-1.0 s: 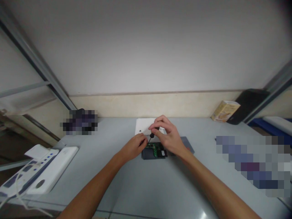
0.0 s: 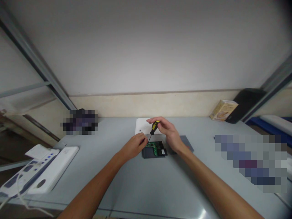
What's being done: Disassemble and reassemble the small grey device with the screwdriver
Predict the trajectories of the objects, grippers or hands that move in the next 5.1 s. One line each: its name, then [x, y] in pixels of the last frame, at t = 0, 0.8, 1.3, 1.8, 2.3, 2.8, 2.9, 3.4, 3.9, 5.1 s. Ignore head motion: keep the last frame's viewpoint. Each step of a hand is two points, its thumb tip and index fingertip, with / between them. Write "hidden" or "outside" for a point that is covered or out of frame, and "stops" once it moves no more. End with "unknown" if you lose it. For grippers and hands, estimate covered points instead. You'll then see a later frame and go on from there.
black and yellow screwdriver: [153, 131] [154, 130] [154, 130] [154, 129] [154, 130] [155, 128] [157, 128] [164, 125] [166, 124] [165, 146]
left hand: [148, 140]/[146, 145] [148, 140]/[146, 146] [148, 139]/[146, 144] [146, 139]/[149, 142] [146, 140]/[148, 143] [147, 142]/[148, 144] [147, 142]/[148, 144] [150, 139]/[150, 139] [152, 137]/[152, 137] [147, 160]/[149, 141]
right hand: [157, 123]/[152, 123] [157, 123]/[153, 122] [153, 127]/[154, 120] [153, 128]/[153, 120] [153, 128]/[153, 121] [156, 125]/[157, 118] [157, 124]/[160, 117] [167, 120]/[170, 114] [170, 118]/[172, 113] [162, 158]/[155, 146]

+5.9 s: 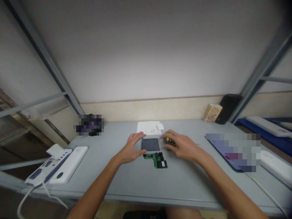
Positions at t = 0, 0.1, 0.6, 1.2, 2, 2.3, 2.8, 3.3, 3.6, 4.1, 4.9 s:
left hand: [146, 152]/[147, 137] [149, 154]/[150, 142] [144, 148]/[145, 146] [141, 150]/[141, 137] [141, 150]/[140, 136] [142, 152]/[142, 137] stops
right hand: [168, 147]/[162, 140] [171, 141]/[166, 135] [167, 140]/[164, 137] [169, 138]/[166, 138] [170, 139]/[165, 138] [170, 139]/[165, 138] [170, 138]/[166, 138] [167, 141]/[166, 137] [166, 142]/[165, 140] [167, 141]/[166, 140] [167, 144]/[166, 139]

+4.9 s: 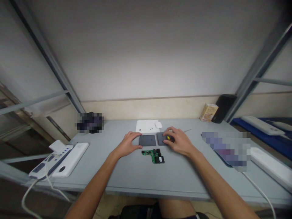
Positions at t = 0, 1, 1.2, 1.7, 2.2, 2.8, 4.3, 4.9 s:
black and yellow screwdriver: [173, 138] [163, 146] [158, 140] [158, 142] [158, 142] [175, 136] [164, 125] [165, 124]
green circuit board: [156, 156] [150, 144] [148, 142] [148, 141] [147, 141] [150, 142] stops
grey device lid with red label: [164, 139] [165, 133] [165, 133] [165, 133] [165, 133] [164, 137] [169, 137] [169, 137]
left hand: [141, 147]/[142, 135] [141, 148]/[141, 134] [141, 149]/[141, 133] [141, 149]/[141, 134] [141, 148]/[142, 134] [142, 149]/[142, 135] [154, 149]/[156, 137] [155, 150]/[156, 137]
right hand: [164, 141]/[164, 137] [155, 153]/[151, 143] [151, 147]/[150, 140] [149, 147]/[150, 142] [149, 147]/[150, 143] [169, 142]/[165, 133] [167, 123]/[165, 123] [169, 121]/[168, 121]

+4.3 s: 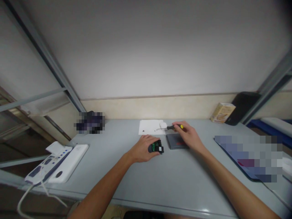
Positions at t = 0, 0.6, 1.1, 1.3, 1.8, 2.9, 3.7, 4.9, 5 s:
black and yellow screwdriver: [171, 128] [172, 126] [175, 124] [176, 123] [176, 123] [169, 130] [169, 128] [170, 135] [170, 135]
left hand: [160, 154]/[161, 141] [160, 156]/[161, 141] [161, 157]/[163, 141] [162, 157]/[164, 141] [162, 157]/[163, 142] [152, 136]/[152, 137] [154, 139]/[153, 133] [160, 156]/[161, 142] [160, 156]/[161, 142]
right hand: [175, 125]/[172, 125] [178, 123]/[175, 122] [181, 121]/[178, 120] [182, 120]/[179, 120] [182, 120]/[179, 120] [177, 124]/[172, 126] [179, 122]/[175, 120] [172, 128]/[170, 127] [172, 128]/[170, 127]

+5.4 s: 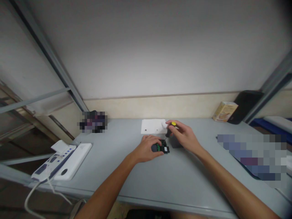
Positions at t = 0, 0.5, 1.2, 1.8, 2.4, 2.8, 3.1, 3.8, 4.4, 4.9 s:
right hand: [169, 127]/[166, 124] [164, 124]/[164, 126] [172, 118]/[164, 121] [168, 121]/[160, 124] [163, 125]/[163, 127] [167, 120]/[163, 124] [170, 119]/[167, 124] [170, 120]/[165, 122] [170, 122]/[171, 125] [168, 123]/[169, 126]

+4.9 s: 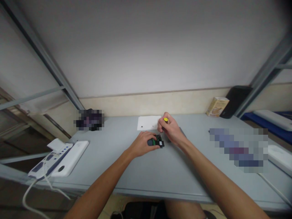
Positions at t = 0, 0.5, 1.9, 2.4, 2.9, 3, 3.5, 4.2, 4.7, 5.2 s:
black and yellow screwdriver: [163, 128] [164, 127] [164, 126] [165, 126] [163, 126] [162, 126] [161, 126] [164, 125] [162, 120] [163, 119]
right hand: [161, 118]/[162, 121] [160, 117]/[161, 119] [165, 114]/[162, 115] [164, 115]/[162, 119] [165, 115]/[161, 117] [166, 113]/[160, 116] [165, 114]/[158, 116] [164, 115]/[164, 117] [165, 115]/[164, 115] [167, 114]/[167, 114]

